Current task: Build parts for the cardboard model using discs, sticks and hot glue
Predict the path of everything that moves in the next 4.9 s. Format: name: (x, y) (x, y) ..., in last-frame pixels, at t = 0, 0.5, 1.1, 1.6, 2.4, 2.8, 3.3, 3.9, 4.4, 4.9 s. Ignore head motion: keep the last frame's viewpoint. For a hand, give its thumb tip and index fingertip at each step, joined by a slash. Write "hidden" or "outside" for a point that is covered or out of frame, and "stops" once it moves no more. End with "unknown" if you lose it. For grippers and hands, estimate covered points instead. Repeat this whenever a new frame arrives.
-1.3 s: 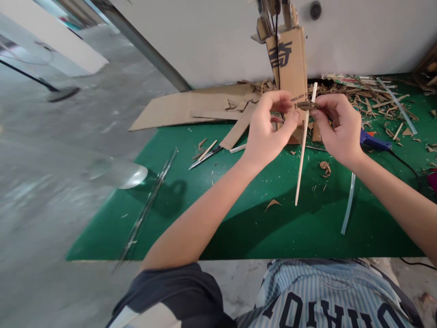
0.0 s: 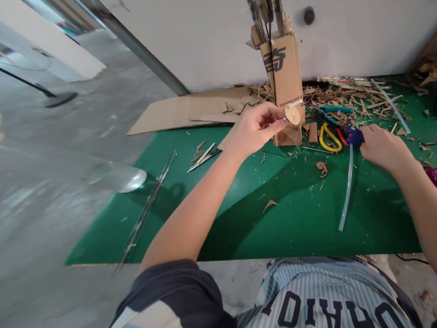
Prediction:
cardboard disc with wooden sticks: (292, 114) (290, 112) (301, 126) stops
blue hot glue gun: (354, 136) (355, 129) (346, 138) (343, 139) stops
left hand: (290, 124)/(280, 121) (290, 120)/(280, 120) (292, 133)/(291, 133) (291, 133)/(292, 133) (291, 133)/(292, 134) (295, 132)/(291, 135) (296, 131)/(292, 135) (298, 130)/(284, 137) (295, 131)/(285, 136) (294, 133)/(287, 134)
right hand: (366, 144)/(359, 138) (346, 139)/(350, 135) (333, 146)/(335, 152) (330, 147)/(337, 154) stops

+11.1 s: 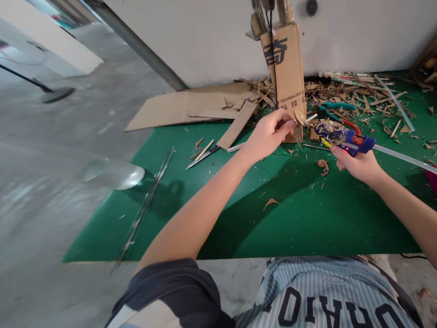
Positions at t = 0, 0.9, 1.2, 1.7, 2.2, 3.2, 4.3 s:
left hand: (294, 122)/(291, 129) (296, 122)/(290, 131) (299, 121)/(290, 132) (299, 122)/(291, 134) (299, 122)/(296, 135) stops

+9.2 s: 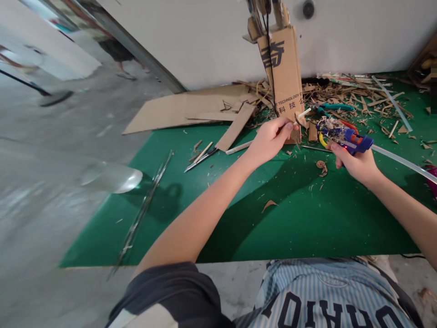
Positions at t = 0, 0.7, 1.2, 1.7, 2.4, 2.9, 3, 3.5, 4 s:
cardboard disc with wooden sticks: (299, 120) (276, 91) (287, 104) (268, 97) (273, 96) (287, 103) (288, 103) (285, 105) (292, 107)
blue hot glue gun: (348, 138) (344, 130) (346, 132) (353, 136) stops
left hand: (292, 123)/(291, 137) (281, 104)/(283, 102) (292, 111)/(296, 121) (276, 103)/(280, 120) (282, 104)/(282, 117) (294, 118)/(291, 124) (295, 118)/(293, 124) (288, 102)/(288, 127) (298, 110)/(293, 132)
right hand: (327, 144)/(332, 152) (349, 142)/(352, 123) (350, 139)/(356, 124) (356, 136)/(362, 112) (321, 173)/(317, 172) (317, 165)/(315, 168) (318, 161)/(314, 162) (320, 164)/(304, 163) (333, 152)/(317, 140)

